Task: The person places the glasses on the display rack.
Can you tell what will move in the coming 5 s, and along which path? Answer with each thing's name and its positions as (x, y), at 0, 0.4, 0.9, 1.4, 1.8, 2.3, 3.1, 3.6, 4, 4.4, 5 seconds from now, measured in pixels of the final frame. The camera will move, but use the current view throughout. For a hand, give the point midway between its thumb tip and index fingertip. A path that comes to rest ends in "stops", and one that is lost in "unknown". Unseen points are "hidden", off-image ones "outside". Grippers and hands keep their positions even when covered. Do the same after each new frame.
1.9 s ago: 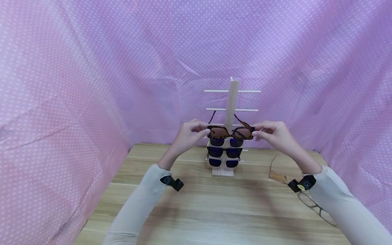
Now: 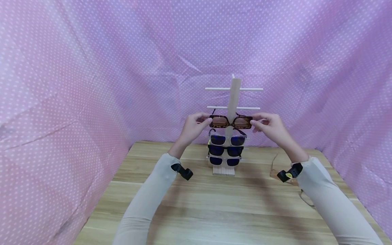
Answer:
left hand: (211, 118) (210, 118) (210, 119) (210, 119) (211, 119) (211, 119) (209, 118) (207, 117) (208, 128) (221, 144) (243, 161)
right hand: (251, 120) (250, 120) (250, 120) (251, 120) (251, 120) (251, 119) (250, 118) (254, 118) (263, 121) (274, 128) (291, 142)

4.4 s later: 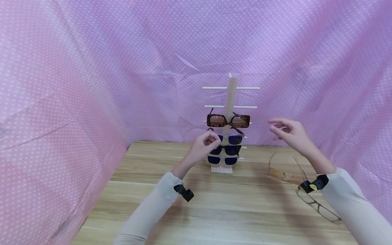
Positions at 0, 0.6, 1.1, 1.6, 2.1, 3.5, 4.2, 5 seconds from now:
clear-framed glasses with peach-tinted lenses: (285, 176) (285, 176) (285, 176) (285, 176) (285, 176) (274, 162) (269, 160) (267, 158)
left hand: (219, 142) (240, 159) (249, 163) (256, 166) (260, 167) (264, 170) (264, 170) (262, 168)
right hand: (270, 125) (287, 140) (296, 150) (303, 161) (305, 176) (300, 177) (298, 177) (296, 171)

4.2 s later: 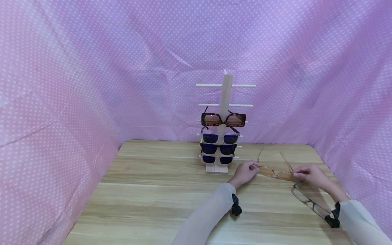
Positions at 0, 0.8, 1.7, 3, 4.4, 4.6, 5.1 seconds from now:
clear-framed glasses with peach-tinted lenses: (275, 174) (274, 172) (282, 159) (296, 139) (264, 142) (257, 139) (243, 130)
left hand: (260, 170) (258, 168) (264, 156) (272, 134) (242, 146) (233, 142) (215, 128)
right hand: (295, 177) (293, 170) (305, 156) (324, 137) (288, 130) (281, 128) (268, 121)

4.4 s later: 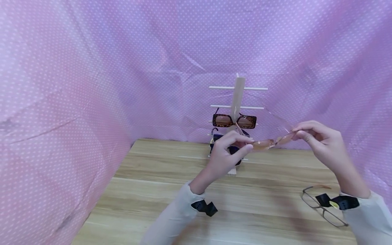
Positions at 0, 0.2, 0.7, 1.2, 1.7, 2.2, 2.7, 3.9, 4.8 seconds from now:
clear-framed glasses with peach-tinted lenses: (274, 142) (267, 139) (253, 130) (241, 118) (237, 110) (237, 107) (237, 104) stops
left hand: (253, 146) (244, 141) (227, 128) (216, 113) (213, 105) (214, 103) stops
right hand: (298, 132) (291, 130) (279, 123) (266, 114) (260, 106) (259, 103) (258, 100) stops

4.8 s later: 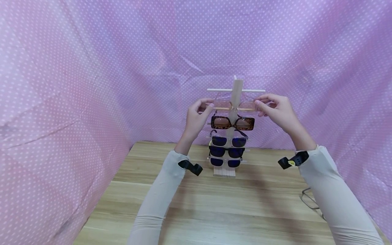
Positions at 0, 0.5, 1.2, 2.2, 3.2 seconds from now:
left hand: (212, 103) (211, 103) (209, 106) (218, 128) (254, 156)
right hand: (255, 102) (255, 102) (257, 103) (277, 124) (307, 170)

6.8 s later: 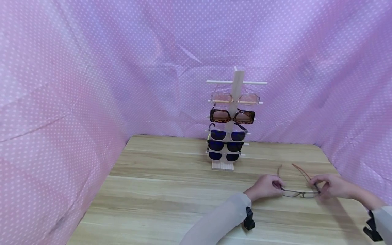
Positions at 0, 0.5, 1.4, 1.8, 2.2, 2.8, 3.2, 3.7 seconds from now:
thin dark-framed eyeglasses with clear lenses: (301, 194) (299, 191) (293, 185) (294, 179) (296, 171) (298, 162) (301, 155) (301, 144)
left hand: (286, 193) (285, 192) (278, 183) (278, 177) (280, 170) (281, 160) (282, 153) (282, 142)
right hand: (317, 195) (316, 194) (312, 188) (313, 182) (316, 174) (320, 163) (324, 154) (325, 142)

